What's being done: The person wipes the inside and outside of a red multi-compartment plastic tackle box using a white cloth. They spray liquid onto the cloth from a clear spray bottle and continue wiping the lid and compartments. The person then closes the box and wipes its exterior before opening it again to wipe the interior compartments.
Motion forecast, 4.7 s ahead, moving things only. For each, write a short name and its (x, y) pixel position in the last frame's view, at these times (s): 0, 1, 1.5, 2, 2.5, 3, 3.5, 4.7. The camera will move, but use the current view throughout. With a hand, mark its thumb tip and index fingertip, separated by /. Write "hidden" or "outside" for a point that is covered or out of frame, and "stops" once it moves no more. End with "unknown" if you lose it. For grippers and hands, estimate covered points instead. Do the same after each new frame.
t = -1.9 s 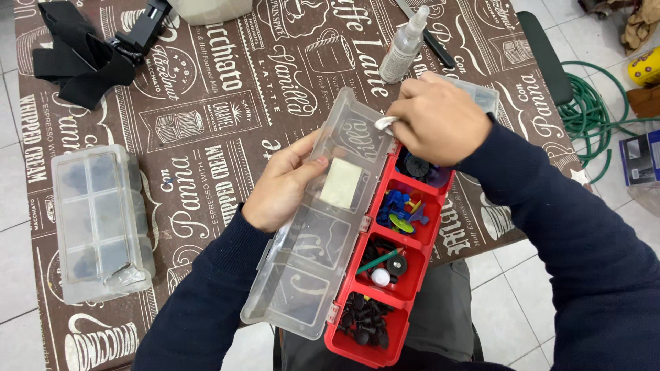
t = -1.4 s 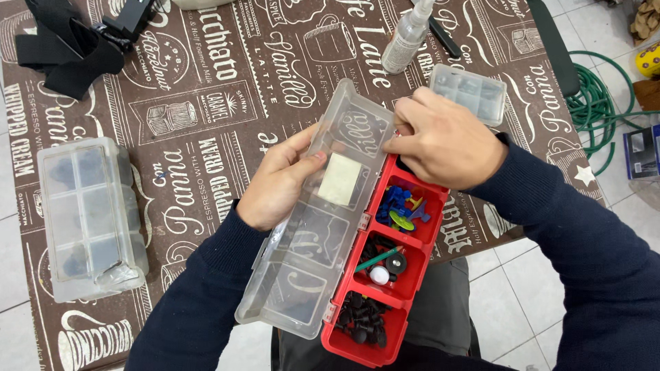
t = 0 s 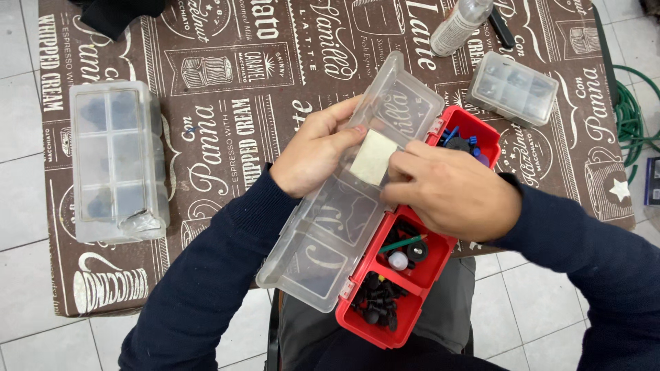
red tackle box with clear lid: (384, 206) (381, 211) (381, 211) (383, 213) (382, 215) (391, 208) (390, 210) (396, 214)
white cloth: hidden hidden hidden (389, 139) hidden hidden hidden (435, 84)
left hand: (367, 129)/(384, 95) (343, 86)/(386, 94) (342, 82)/(386, 91) (335, 84)/(387, 101) (349, 159)/(352, 118) (363, 115)/(364, 127) (378, 118)/(384, 82) (371, 130)/(382, 93)
right hand: (406, 193)/(391, 202) (357, 138)/(360, 137) (340, 164)/(351, 160) (353, 123)/(358, 122) (387, 174)/(384, 162) (434, 210)/(431, 186) (412, 75)/(411, 64) (411, 72)/(409, 70)

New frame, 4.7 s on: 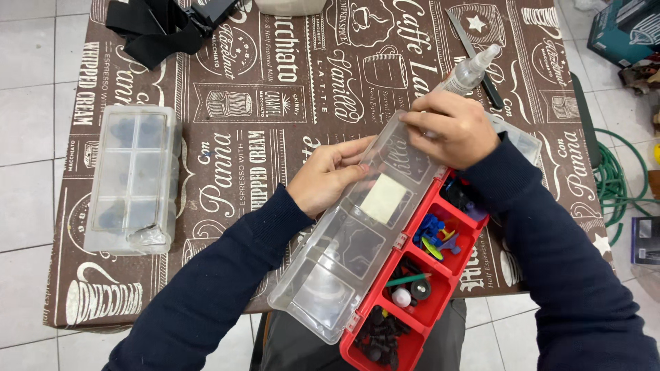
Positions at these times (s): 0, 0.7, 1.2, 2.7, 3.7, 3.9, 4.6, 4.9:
white cloth: (429, 133) hidden hidden hidden hidden hidden (472, 130) (456, 136)
left hand: (370, 167)/(381, 137) (366, 171)/(381, 140) (369, 169)/(381, 137) (368, 167)/(376, 138) (367, 167)/(378, 136) (368, 169)/(379, 138) (371, 172)/(382, 138) (398, 155)/(402, 127)
right hand: (408, 121)/(407, 119) (390, 121)/(402, 122) (408, 120)/(411, 118) (449, 134)/(453, 131) (403, 126)/(403, 127) (401, 130)/(403, 132) (442, 118)/(452, 121) (425, 124)/(427, 119)

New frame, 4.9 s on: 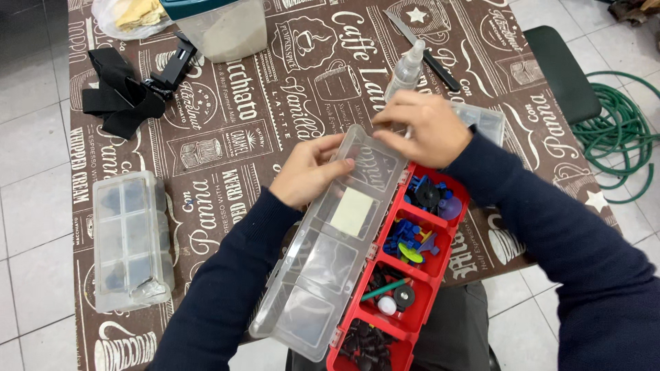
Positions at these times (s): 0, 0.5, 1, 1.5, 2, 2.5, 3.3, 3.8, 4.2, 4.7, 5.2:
red tackle box with clear lid: (368, 254) (366, 249) (366, 248) (364, 250) (367, 254) (363, 253) (348, 261) (358, 261) (356, 265) (344, 287) (353, 295)
white cloth: (408, 132) (400, 130) (392, 129) (351, 128) (356, 141) (353, 131) (346, 149) (288, 281) (348, 202) (298, 307) (310, 293)
left hand: (356, 164)/(357, 136) (353, 162)/(362, 137) (353, 162)/(361, 135) (356, 162)/(363, 129) (361, 167)/(362, 132) (378, 206)/(369, 133) (271, 127)/(342, 139) (230, 195)/(294, 178) (197, 232)/(287, 200) (222, 311)/(279, 235) (223, 320)/(290, 244)
right hand: (377, 129)/(378, 123) (357, 133)/(359, 127) (361, 127)/(361, 124) (364, 131)/(351, 131) (364, 147)/(357, 144) (365, 136)/(354, 131) (353, 146)/(343, 148) (300, 282)/(286, 284) (353, 201)/(345, 198) (313, 328)/(298, 320) (319, 297)/(310, 289)

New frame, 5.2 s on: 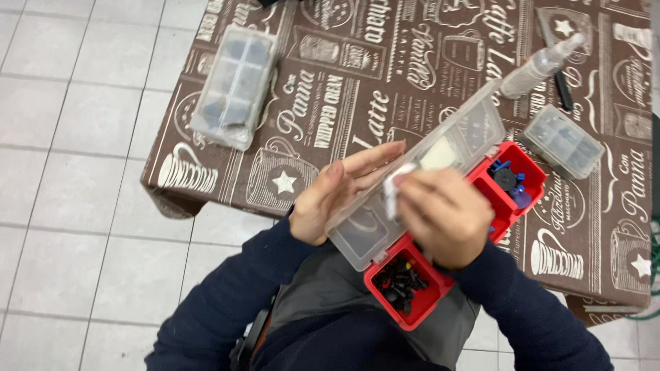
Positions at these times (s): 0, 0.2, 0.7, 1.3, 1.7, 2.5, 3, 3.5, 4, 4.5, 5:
red tackle box with clear lid: (443, 202) (441, 201) (434, 195) (431, 199) (447, 194) (451, 212) (434, 155) (425, 150) (429, 142) (419, 147) (415, 140)
white cloth: (395, 190) (356, 202) (357, 205) (421, 161) (439, 152) (550, 205) (539, 190) (521, 177) (499, 162) (402, 121) (373, 125)
left hand: (334, 162)/(396, 144) (326, 151)/(392, 140) (305, 139)/(378, 139) (324, 137)/(389, 140) (380, 188)/(401, 148) (371, 218)/(371, 204) (384, 217)/(391, 147) (365, 188)/(343, 118) (375, 193)/(333, 120) (368, 210)/(328, 129) (370, 207)/(328, 137)
right hand: (400, 197)/(398, 186) (363, 211)/(355, 203) (372, 231)/(364, 219) (426, 171)/(423, 166) (460, 167)/(441, 152) (532, 176)/(536, 152) (525, 167)/(524, 139) (497, 185)/(509, 154) (507, 185)/(517, 151) (411, 134)/(402, 127) (381, 142)/(377, 141)

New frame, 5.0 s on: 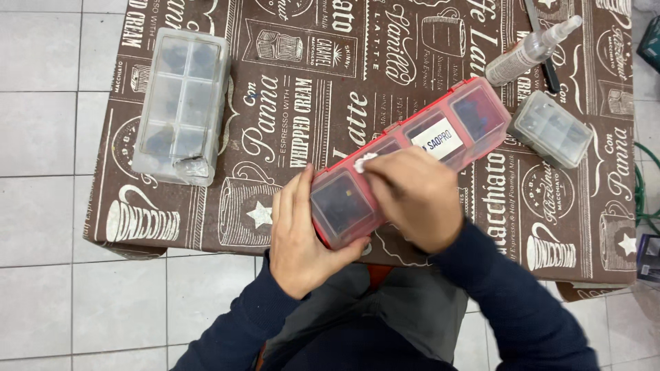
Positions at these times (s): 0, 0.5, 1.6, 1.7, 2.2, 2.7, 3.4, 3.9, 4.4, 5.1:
red tackle box with clear lid: (408, 161) (412, 160) (417, 156) (421, 150) stops
white cloth: (364, 163) (422, 201) (512, 191) (520, 190) stops
clear spray bottle: (528, 54) (528, 54) (529, 134) (443, 200) (407, 212) (439, 190) (424, 230) (439, 218) (469, 179) (498, 150)
left hand: (366, 238)/(308, 167) (366, 237)/(314, 166) (378, 247)/(322, 167) (378, 246)/(323, 166) (378, 250)/(323, 166) (385, 236)/(329, 157) (378, 249)/(318, 166) (375, 245)/(315, 168) stops
right hand: (370, 168)/(365, 168) (434, 208)/(427, 203) (502, 151)/(573, 61) (442, 218)/(417, 166) (405, 224)/(386, 180) (437, 199)/(427, 154) (423, 236)/(406, 199) (437, 224)/(430, 182) (460, 194)/(467, 145) (488, 166)/(497, 119)

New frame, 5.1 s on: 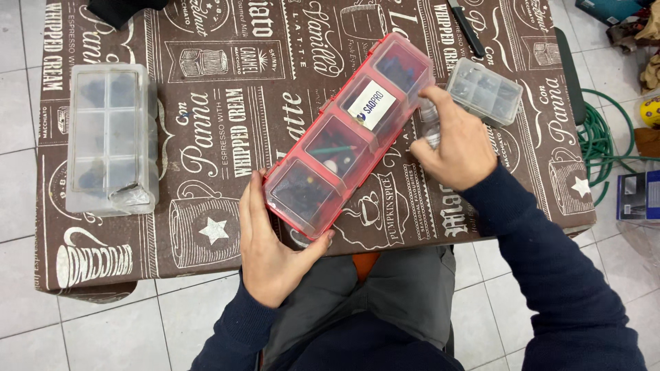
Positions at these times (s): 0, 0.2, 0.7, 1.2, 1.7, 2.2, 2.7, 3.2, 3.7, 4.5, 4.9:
red tackle box with clear lid: (349, 136) (349, 138) (350, 138) (348, 139) (340, 140) (347, 137) (345, 133) (341, 138) (349, 136) (357, 149) (357, 149)
white cloth: (456, 156) (456, 156) (456, 156) (456, 156) (456, 156) (456, 156) (456, 156) (456, 156) (456, 156) (420, 233) (418, 235)
clear spray bottle: (430, 123) (441, 109) (453, 89) (440, 63) (402, 75) (347, 148) (316, 164) (402, 60) (475, 16) (484, 67) hidden
left hand: (329, 234)/(253, 173) (328, 232)/(253, 173) (327, 231)/(253, 171) (326, 231)/(255, 173) (326, 232)/(255, 173) (327, 231)/(254, 174) (332, 241)/(242, 171) (330, 242)/(244, 171) (326, 234)/(244, 177) (426, 246)/(413, 217) (419, 254)/(408, 239)
right hand: (424, 140)/(421, 93) (432, 126)/(434, 83) (442, 106)/(447, 63) (431, 88)/(433, 36) (398, 100)/(386, 52) (349, 170)/(328, 119) (339, 182)/(306, 137) (411, 74)/outside (462, 15)/outside (447, 247)/(444, 235) (428, 276)/(438, 261)

